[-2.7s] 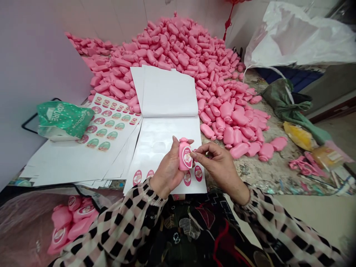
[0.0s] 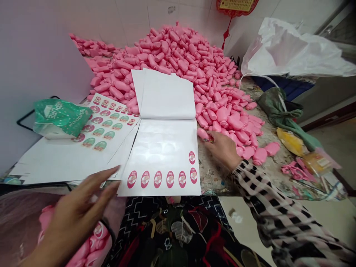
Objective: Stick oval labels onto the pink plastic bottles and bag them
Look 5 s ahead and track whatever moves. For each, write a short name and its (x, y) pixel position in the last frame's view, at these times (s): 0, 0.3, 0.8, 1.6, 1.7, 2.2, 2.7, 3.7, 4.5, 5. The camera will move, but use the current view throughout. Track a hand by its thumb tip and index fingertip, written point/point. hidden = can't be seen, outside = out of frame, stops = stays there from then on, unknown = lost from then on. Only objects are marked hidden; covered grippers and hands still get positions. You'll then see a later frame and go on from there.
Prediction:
pink plastic bottle: (203, 134) (190, 196) (189, 170) (187, 174) (187, 175) (189, 173) (176, 157) (178, 170) (120, 199) hidden
pink plastic bottle: (239, 151) (239, 151) (239, 151) (239, 151) (239, 151) (239, 151) (239, 151) (239, 151) (239, 151) (232, 154)
pink oval label: (192, 157) (192, 157) (192, 157) (192, 157) (192, 158) (192, 158) (198, 152) (181, 169) (116, 201) hidden
small thin metal tool: hidden (203, 194) (199, 154) hidden hidden hidden hidden (197, 167) (221, 161) (212, 167)
left hand: (130, 187)/(132, 166) (195, 205)/(199, 181) (190, 172)/(192, 164) (191, 175)/(195, 162) (191, 178)/(197, 165) (192, 179)/(200, 167) (184, 156)/(188, 154) (192, 172)/(187, 157) (152, 207)/(146, 182) (135, 198)/(140, 185)
right hand: (206, 142)/(205, 135) (199, 200)/(188, 189) (201, 153)/(199, 154) (198, 154)/(199, 156) (197, 155)/(199, 157) (197, 155)/(199, 159) (203, 152)/(205, 154) (188, 168)/(190, 171) (219, 165)/(217, 160) (232, 160)/(230, 150)

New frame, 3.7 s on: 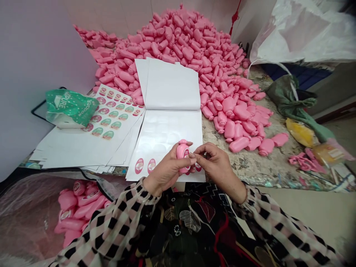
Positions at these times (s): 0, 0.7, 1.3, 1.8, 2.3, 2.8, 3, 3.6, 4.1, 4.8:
pink plastic bottle: (183, 156) (127, 179) hidden hidden hidden hidden hidden hidden hidden hidden
pink plastic bottle: (239, 145) (239, 145) (238, 143) (184, 174) (196, 184) (196, 185) (196, 185) (195, 184) (195, 184) (191, 183)
pink oval label: (186, 156) (126, 183) hidden hidden hidden hidden hidden hidden hidden hidden
pink oval label: (198, 166) (198, 166) (198, 166) (198, 166) (198, 166) (198, 166) (198, 166) (198, 164) (198, 164) (209, 157)
small thin metal tool: (201, 154) (225, 150) (216, 155) (206, 160) (204, 159) (204, 161) hidden hidden hidden hidden
left hand: (197, 158)/(192, 145) (159, 189)/(152, 167) (143, 180)/(147, 170) (193, 168)/(193, 170) (193, 189)/(202, 173) (191, 189)/(203, 173) (192, 190)/(204, 172) (191, 188)/(206, 172) (192, 190)/(205, 176) (198, 189)/(205, 171)
right hand: (193, 155)/(195, 158) (224, 153)/(221, 149) (237, 150)/(235, 140) (211, 169)/(203, 163) (207, 159)/(205, 159) (206, 161)/(205, 163) (203, 161)/(206, 164) (204, 161)/(205, 165) (202, 162)/(204, 165) (216, 155)/(218, 158)

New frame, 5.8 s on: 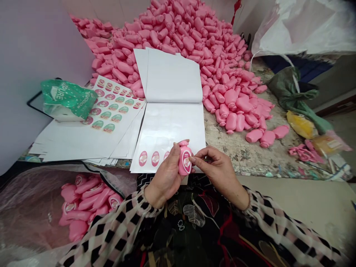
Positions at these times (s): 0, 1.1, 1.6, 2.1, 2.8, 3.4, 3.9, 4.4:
pink plastic bottle: (185, 159) (192, 171) hidden hidden hidden hidden hidden hidden
pink plastic bottle: (254, 136) (254, 136) (252, 135) (254, 138) (175, 168) (184, 165) (183, 162) (183, 160)
pink oval label: (187, 161) (194, 175) hidden hidden hidden hidden hidden hidden
left hand: (176, 143)/(189, 142) (200, 188)/(199, 158) unknown
right hand: (193, 158)/(195, 161) (195, 165)/(197, 162) (253, 130)/(261, 129) (248, 132)/(259, 129) (202, 156)/(200, 155) (200, 155)/(200, 157) (197, 156)/(198, 158) (195, 157)/(198, 162)

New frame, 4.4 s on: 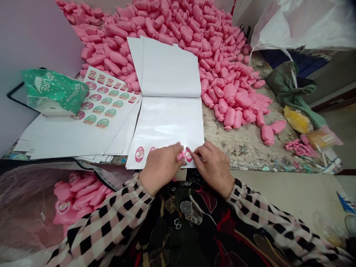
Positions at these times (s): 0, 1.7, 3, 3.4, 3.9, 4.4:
pink plastic bottle: (181, 156) (172, 163) hidden hidden hidden hidden
pink plastic bottle: (229, 118) (229, 118) (228, 118) (175, 178) (171, 167) (172, 163)
pink oval label: (189, 155) (176, 160) hidden hidden hidden hidden
small thin metal tool: hidden (193, 159) (237, 128) (193, 172) (183, 150) (184, 150)
left hand: (183, 157)/(180, 154) (188, 165)/(183, 148) unknown
right hand: (194, 153)/(197, 157) (184, 160)/(187, 161) (226, 128)/(230, 119) (188, 176)/(179, 165) (185, 150)/(186, 152) (185, 150)/(186, 152)

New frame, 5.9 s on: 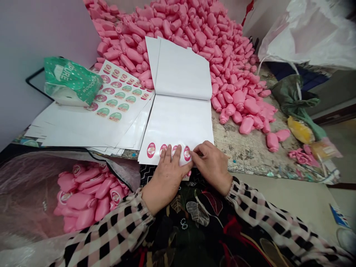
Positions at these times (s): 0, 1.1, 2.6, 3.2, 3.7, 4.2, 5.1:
pink plastic bottle: (189, 173) (177, 163) hidden hidden hidden hidden hidden
pink plastic bottle: (246, 125) (246, 125) (247, 125) (228, 141) (218, 141) (169, 182) (167, 155)
pink oval label: (187, 154) (179, 166) hidden hidden hidden hidden hidden
small thin metal tool: hidden (197, 162) hidden (207, 142) (223, 148) (195, 175) (183, 149)
left hand: (180, 171)/(195, 157) (167, 142)/(186, 149) unknown
right hand: (192, 152)/(194, 156) (185, 163)/(191, 165) (246, 125)/(253, 125) (205, 143)/(205, 140) (225, 148)/(221, 137) (193, 175)/(176, 162) (184, 148)/(185, 151)

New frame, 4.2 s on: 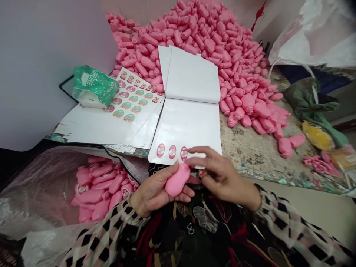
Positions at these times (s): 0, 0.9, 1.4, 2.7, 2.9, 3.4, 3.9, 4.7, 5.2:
pink plastic bottle: (178, 179) (175, 154) (180, 168) (166, 165) (167, 166) (171, 165) (171, 167) hidden hidden
pink plastic bottle: (285, 148) (285, 148) (285, 148) (285, 148) (285, 148) (285, 148) (285, 148) (283, 145) (229, 165)
pink oval label: (184, 154) (184, 154) (183, 153) (194, 144) (179, 161) (174, 166) (174, 167) hidden hidden
small thin metal tool: (202, 174) (190, 150) hidden hidden hidden hidden (186, 161) (292, 140) (241, 169)
left hand: (180, 162)/(193, 171) (177, 159)/(177, 154) (180, 173)/(189, 157) (178, 165)/(181, 153) (162, 146)/(177, 150) (167, 145)/(179, 149) (183, 161)/(182, 154) unknown
right hand: (201, 174)/(185, 160) (192, 149)/(192, 152) (189, 151)/(191, 154) (200, 142)/(205, 145) (187, 156)/(193, 158) (181, 162)/(186, 163) (188, 159)/(190, 161) (278, 140)/(283, 142) unknown

